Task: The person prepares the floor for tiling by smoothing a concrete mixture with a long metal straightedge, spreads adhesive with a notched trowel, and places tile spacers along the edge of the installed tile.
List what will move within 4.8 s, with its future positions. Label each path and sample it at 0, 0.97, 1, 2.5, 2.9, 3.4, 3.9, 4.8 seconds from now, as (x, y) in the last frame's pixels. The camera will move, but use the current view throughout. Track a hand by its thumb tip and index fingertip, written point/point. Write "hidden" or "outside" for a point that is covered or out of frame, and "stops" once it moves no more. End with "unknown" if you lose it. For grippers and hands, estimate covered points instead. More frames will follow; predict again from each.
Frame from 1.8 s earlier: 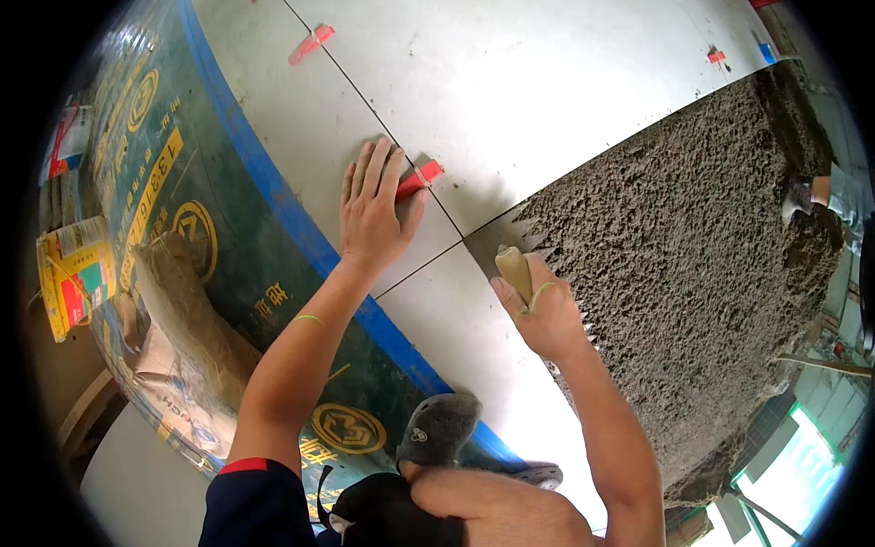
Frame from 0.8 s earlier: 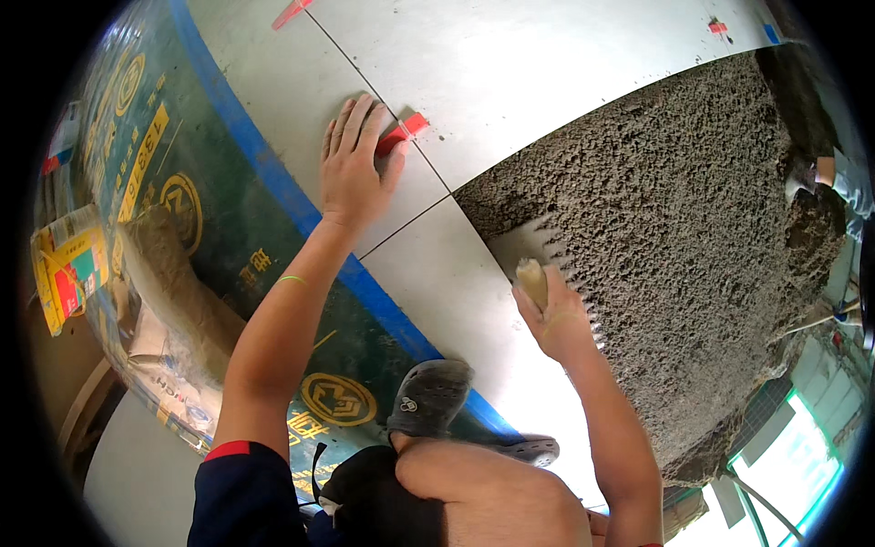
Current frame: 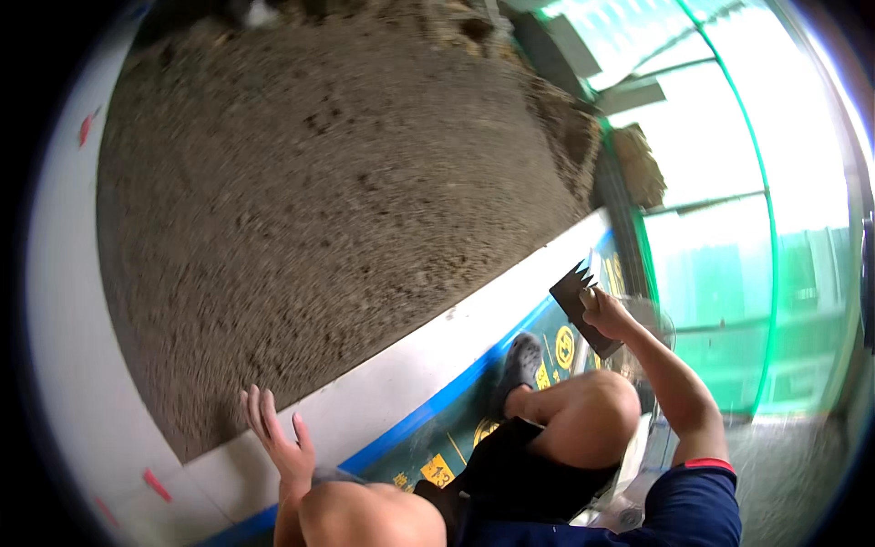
notched trowel with wooden handle: (585, 309) (557, 388) (557, 388) (557, 388) (557, 388) (557, 388) hidden hidden
crumpled white rag: hidden (569, 292) (568, 289) (569, 257) (564, 306) (563, 299) stops
left hand: (292, 417)/(266, 394) (380, 340)/(336, 364) (379, 336)/(337, 363) (553, 269)/(557, 250) (560, 261)/(566, 244) (580, 251)/(585, 237) (559, 273)/(560, 251) (558, 266)/(560, 241)
right hand: (587, 315)/(590, 299) (562, 300)/(572, 289) (560, 297)/(570, 286) (567, 268)/(576, 258) (562, 313)/(569, 304) (562, 306)/(568, 297) stops

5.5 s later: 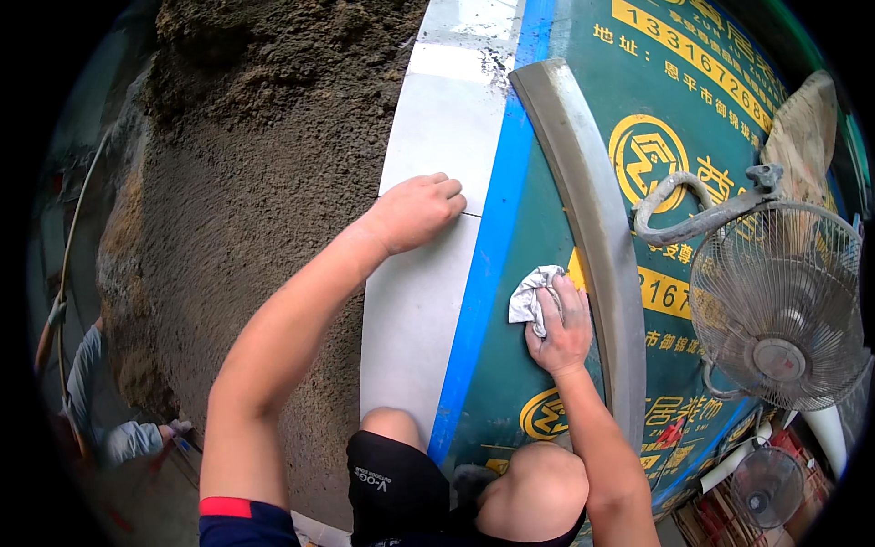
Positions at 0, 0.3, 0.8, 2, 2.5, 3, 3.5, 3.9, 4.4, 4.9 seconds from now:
left hand: (441, 214)/(445, 211) (343, 189)/(357, 184) (507, 297)/(490, 233) (506, 279)/(486, 219) (404, 226)/(345, 194) (433, 216)/(441, 211) (393, 194)/(403, 187) (412, 208)/(417, 206) (468, 284)/(459, 215) (462, 272)/(401, 220)

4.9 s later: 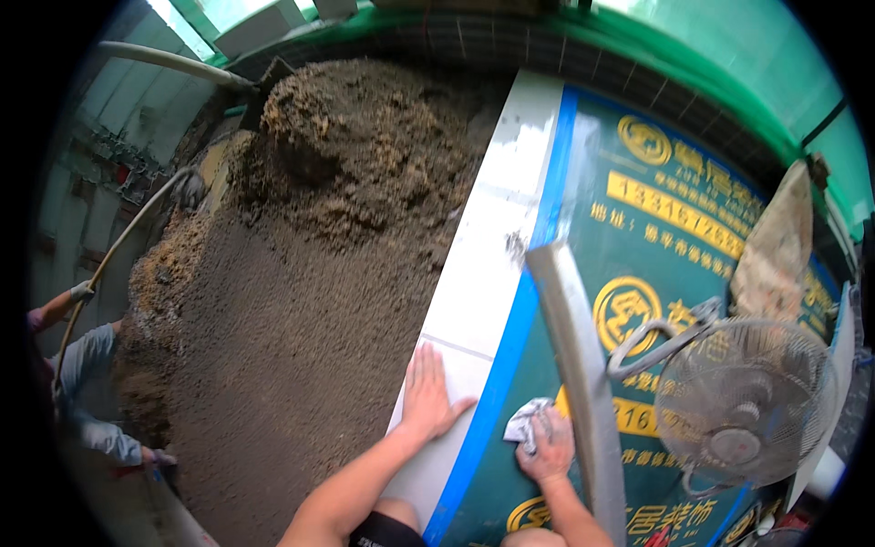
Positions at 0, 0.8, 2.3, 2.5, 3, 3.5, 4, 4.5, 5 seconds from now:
left hand: (474, 399)/(432, 353) (480, 467)/(448, 428) outside outside outside outside outside outside outside
right hand: (524, 444)/(533, 418) (537, 431)/(544, 408) (422, 504)/(417, 470) (329, 540)/(312, 510) outside outside outside outside outside

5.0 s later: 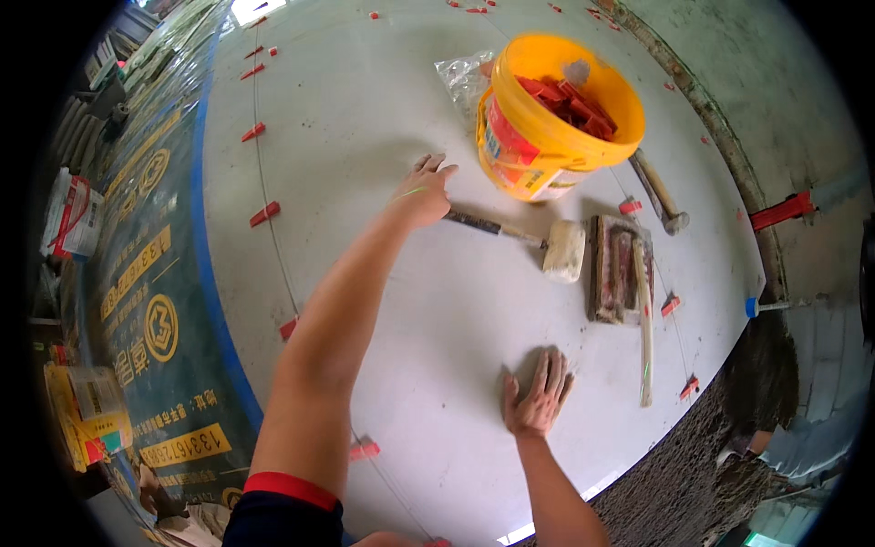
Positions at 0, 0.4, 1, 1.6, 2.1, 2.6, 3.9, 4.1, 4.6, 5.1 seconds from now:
clear plastic bag of tile spacers: (465, 82) (460, 83) (393, 175) (358, 351) (360, 537) outside outside outside outside outside
left hand: (440, 191)/(446, 163) (464, 153)/(468, 125) (362, 232)/(357, 198) (310, 350)/(325, 328) (333, 520)/(330, 512) outside/(358, 535) outside outside outside outside
right hand: (512, 381)/(548, 354) (504, 389)/(541, 360) (512, 381)/(547, 353) (490, 458)/(514, 433) outside outside outside outside outside outside

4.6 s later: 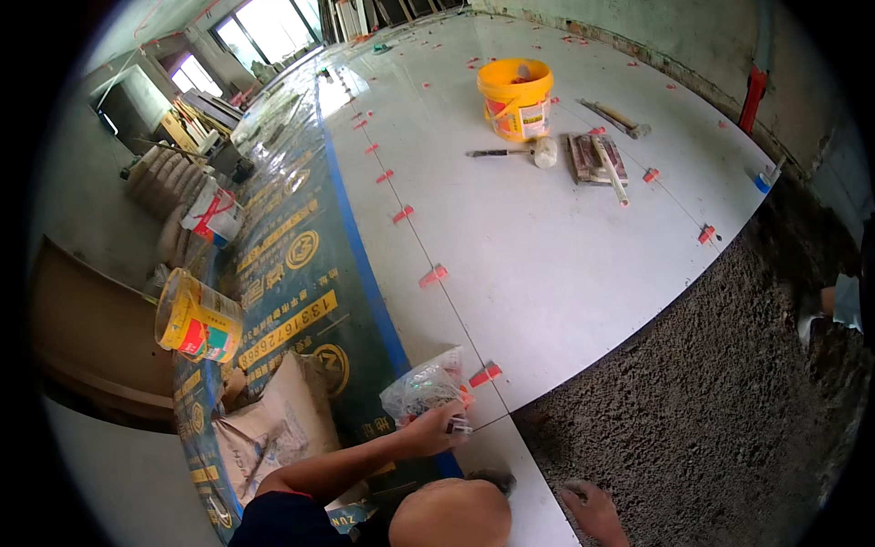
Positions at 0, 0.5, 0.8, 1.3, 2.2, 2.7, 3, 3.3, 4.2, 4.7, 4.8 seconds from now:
bunch of white tile spacer clips: (458, 425) (542, 420) (567, 422) (590, 288) (582, 280) (584, 282) (584, 282) (586, 281) stops
white tile spacer clip: hidden hidden hidden (687, 395) (629, 283) (651, 251) (740, 277) (722, 271) (717, 273) stops
left hand: (466, 439)/(463, 428) (540, 410)/(542, 424) (568, 405)/(567, 420) (592, 285)/(588, 285) (584, 281)/(578, 278) (583, 284)/(579, 278) (583, 286)/(579, 280) (585, 283)/(579, 278) (588, 281)/(581, 276) stops
right hand: (569, 497)/(566, 490) (549, 452)/(553, 432) (570, 444)/(590, 430) (677, 398)/(681, 394) (637, 281)/(627, 282) (659, 253)/(653, 250) (740, 272)/(746, 270) (724, 271)/(729, 274) stops

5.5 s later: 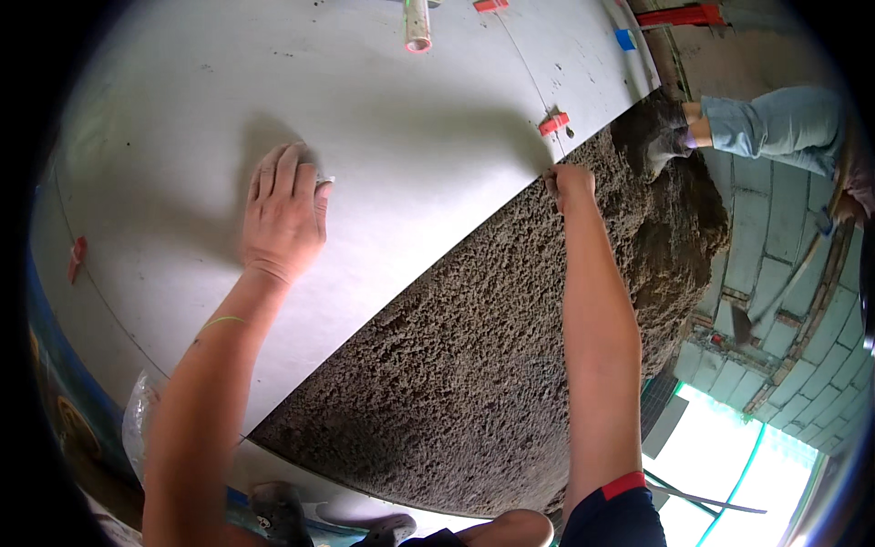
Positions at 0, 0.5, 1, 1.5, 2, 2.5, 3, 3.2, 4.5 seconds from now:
bunch of white tile spacer clips: (325, 182) (321, 176) (317, 167) (262, 244) hidden hidden hidden hidden hidden
left hand: (321, 184)/(308, 172) (316, 180)/(304, 166) (320, 173)/(308, 155) (263, 253)/(249, 224) (281, 267)/(268, 248) unknown
right hand: (553, 165)/(550, 165) (565, 165)/(556, 173) (242, 488)/(236, 459) (230, 466)/(227, 425) (227, 446)/(229, 405) (274, 483)/(274, 457) (344, 481)/(337, 460) (325, 509)/(328, 481) (447, 299)/(445, 302)

